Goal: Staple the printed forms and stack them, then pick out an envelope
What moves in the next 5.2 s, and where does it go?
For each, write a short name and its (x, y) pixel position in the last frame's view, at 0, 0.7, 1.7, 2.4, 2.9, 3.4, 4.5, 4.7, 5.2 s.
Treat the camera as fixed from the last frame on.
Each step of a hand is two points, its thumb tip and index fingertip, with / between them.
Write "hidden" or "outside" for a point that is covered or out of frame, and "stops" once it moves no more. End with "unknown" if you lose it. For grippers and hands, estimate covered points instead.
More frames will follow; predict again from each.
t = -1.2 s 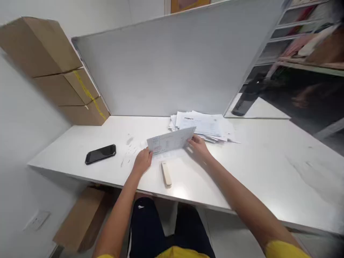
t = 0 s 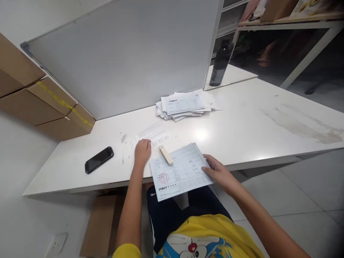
light blue printed form with red stamp: (180, 171) (171, 171) (170, 176) (199, 171) (181, 97) (182, 104) stops
white printed form with QR code: (155, 135) (155, 135) (155, 135) (155, 135) (155, 135) (155, 135) (152, 133) (148, 134) (147, 134)
left hand: (149, 142)/(152, 144) (147, 142)/(151, 143) (139, 145)/(141, 140) (137, 145)/(138, 142) (140, 144)/(140, 143) (141, 144)/(140, 142) (148, 142)/(144, 134) (148, 142)/(138, 132) (135, 141)/(131, 136)
right hand: (202, 165)/(197, 156) (187, 160)/(181, 155) (172, 171)/(168, 173) (213, 183)/(203, 172) (184, 109)/(180, 104) (167, 129)/(166, 123) (159, 141)/(156, 128) (159, 139)/(156, 126) (160, 135)/(161, 123)

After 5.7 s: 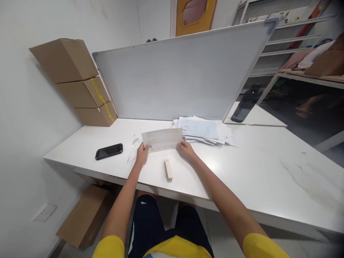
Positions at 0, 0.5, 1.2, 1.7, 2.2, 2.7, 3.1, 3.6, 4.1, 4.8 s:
white printed form with QR code: (162, 140) (160, 216) (180, 186) (180, 183) (208, 176) (203, 148) (199, 128) (199, 128) (199, 128) (195, 124)
left hand: (149, 144)/(150, 144) (150, 143)/(154, 147) (161, 147)/(164, 148) (180, 158)/(183, 157) (167, 152)/(170, 153) (166, 150)/(170, 153) (168, 150)/(172, 151) (174, 158)/(178, 158) (173, 158)/(173, 158) (178, 159)/(177, 156)
right hand: (178, 140)/(177, 142) (191, 199)/(187, 199) (204, 195)/(199, 189) (201, 188)/(196, 180) (238, 184)/(236, 176) unknown

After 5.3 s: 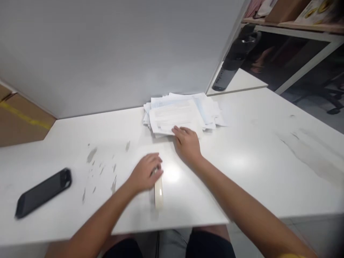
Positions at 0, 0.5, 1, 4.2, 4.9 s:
pale blue testing report envelope: hidden (197, 136) (186, 135) (167, 127) (166, 128)
left hand: (163, 170)/(161, 169) (150, 162)/(142, 152) (147, 159)/(140, 149) (146, 142)/(141, 141) (147, 144)/(141, 139)
right hand: (177, 136)/(171, 128) (212, 148)/(206, 142) (196, 143)/(196, 134) (181, 138)/(176, 132) (180, 139)/(175, 133)

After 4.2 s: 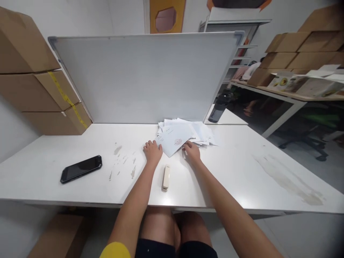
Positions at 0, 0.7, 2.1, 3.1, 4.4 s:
pale blue testing report envelope: (175, 137) (175, 136) (177, 134) (158, 134) (173, 137)
left hand: (159, 145)/(155, 144) (161, 146)/(156, 143) (168, 151)/(162, 142) (142, 135)/(145, 133) (155, 139)/(151, 131)
right hand: (185, 145)/(181, 142) (184, 145)/(181, 142) (187, 144)/(182, 139) (181, 147)/(176, 143) (178, 142)/(180, 140)

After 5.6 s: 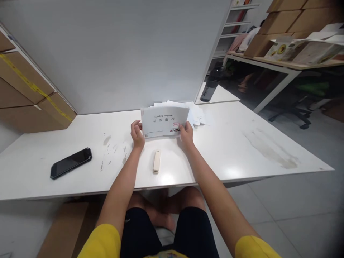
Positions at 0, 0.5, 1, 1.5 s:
pale blue testing report envelope: (164, 122) (169, 210) (168, 214) (167, 205)
left hand: (136, 125)/(139, 122) (159, 164)/(165, 159) (118, 161)/(124, 158) (128, 160)/(133, 159)
right hand: (181, 125)/(180, 124) (192, 205)/(189, 194) (195, 204)/(189, 190) (195, 200)/(186, 188)

